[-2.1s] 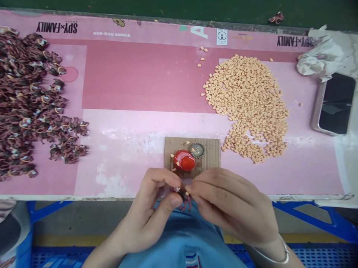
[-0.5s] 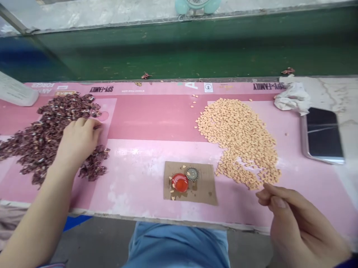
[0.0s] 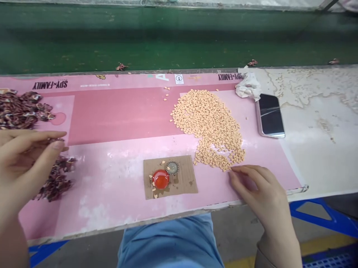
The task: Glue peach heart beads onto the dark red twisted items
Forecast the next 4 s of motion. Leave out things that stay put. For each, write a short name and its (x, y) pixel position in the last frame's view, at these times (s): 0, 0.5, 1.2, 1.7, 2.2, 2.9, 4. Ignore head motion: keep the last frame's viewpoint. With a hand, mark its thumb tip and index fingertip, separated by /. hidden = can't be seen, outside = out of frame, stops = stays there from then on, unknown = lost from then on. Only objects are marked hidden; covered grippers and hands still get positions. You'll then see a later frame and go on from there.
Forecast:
dark red twisted figure: hidden hidden (134, 219) (137, 221) (131, 212) (123, 201) (130, 196)
peach heart bead: hidden (220, 171) (191, 196) (164, 219) (169, 186) (166, 182) hidden
right hand: (231, 172)/(231, 171) (221, 174)/(217, 178) (172, 222)/(159, 220) (170, 212)/(166, 216) (173, 184)/(170, 192) (171, 182)/(165, 189) (157, 209)/(148, 208)

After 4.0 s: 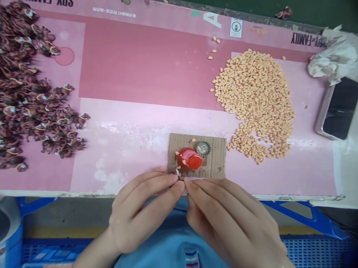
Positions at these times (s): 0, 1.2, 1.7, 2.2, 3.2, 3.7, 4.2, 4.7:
peach heart bead: hidden hidden hidden hidden (254, 187) (194, 200) (185, 197) (202, 165)
bunch of dark red twisted figures: hidden outside (50, 67) (103, 101) (107, 120) stops
left hand: (171, 190)/(181, 190) outside unknown

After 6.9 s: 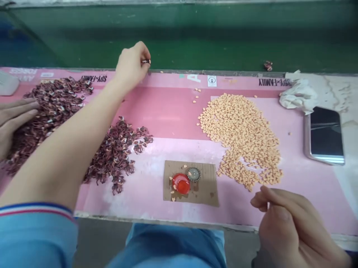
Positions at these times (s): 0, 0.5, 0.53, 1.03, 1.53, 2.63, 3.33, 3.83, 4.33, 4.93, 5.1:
dark red twisted figure: hidden hidden hidden hidden hidden hidden (143, 213) (144, 202) hidden hidden hidden
peach heart bead: hidden hidden hidden hidden hidden hidden hidden (199, 194) (189, 231) (182, 226) (182, 224)
left hand: (148, 54)/(146, 60) (141, 98)/(141, 98) (142, 109)/(142, 107) (135, 136)/(135, 134) unknown
right hand: (264, 206)/(257, 191) (285, 199)/(271, 187) (285, 198)/(273, 187) (260, 194)/(259, 194) (252, 194)/(248, 198) (211, 205)/(208, 208) (198, 195)/(197, 196) (207, 194)/(204, 201) (191, 224)/(210, 236) (187, 220)/(201, 246) (188, 219)/(205, 253)

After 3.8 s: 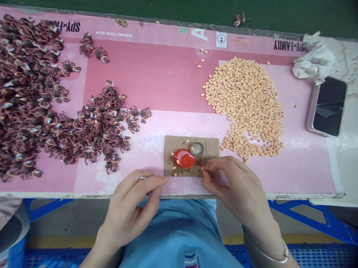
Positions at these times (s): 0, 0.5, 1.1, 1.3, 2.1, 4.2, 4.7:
dark red twisted figure: (143, 179) hidden hidden hidden (153, 192) (175, 187) (179, 182)
peach heart bead: (202, 168) (197, 203) (189, 199) (188, 197) (193, 158) hidden (186, 181)
left hand: (150, 183)/(166, 183) (194, 204)/(194, 208) (186, 199)/(186, 205) (183, 198)/(184, 201) (146, 184)/(162, 185) (173, 189)/(169, 189) (170, 186)/(187, 184)
right hand: (210, 168)/(207, 175) (198, 196)/(221, 206) (192, 193)/(213, 217) (193, 192)/(217, 222) (199, 169)/(205, 185) unknown

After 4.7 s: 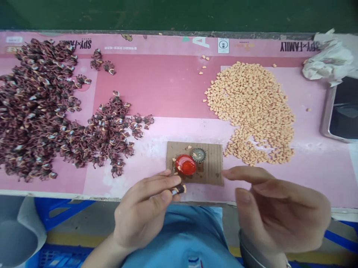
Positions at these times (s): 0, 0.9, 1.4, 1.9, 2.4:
dark red twisted figure: (178, 189) (203, 161) (214, 192) (207, 205) (202, 206)
crumpled white tissue: (330, 61) (352, 43) hidden hidden hidden
left hand: (171, 192)/(183, 193) (199, 161)/(188, 152) (205, 189)/(211, 196) (194, 197)/(207, 212) (199, 204)/(197, 211)
right hand: (229, 186)/(244, 198) outside unknown

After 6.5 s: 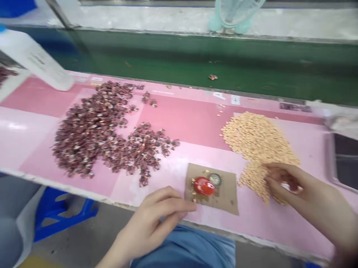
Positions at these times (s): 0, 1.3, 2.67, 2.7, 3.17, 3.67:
dark red twisted figure: hidden hidden hidden hidden (187, 196) (195, 205)
peach heart bead: hidden hidden (217, 203) (218, 198) (213, 190) (218, 196)
left hand: (179, 207)/(194, 211) (189, 211)/(202, 215) (200, 205)/(210, 210) (197, 204)/(208, 206) (181, 198)/(187, 187) (192, 204)/(197, 197)
right hand: (265, 175)/(266, 173) (283, 201)/(280, 201) (222, 201)/(218, 207) (223, 198)/(219, 203) (218, 190)/(213, 193) (222, 193)/(219, 200)

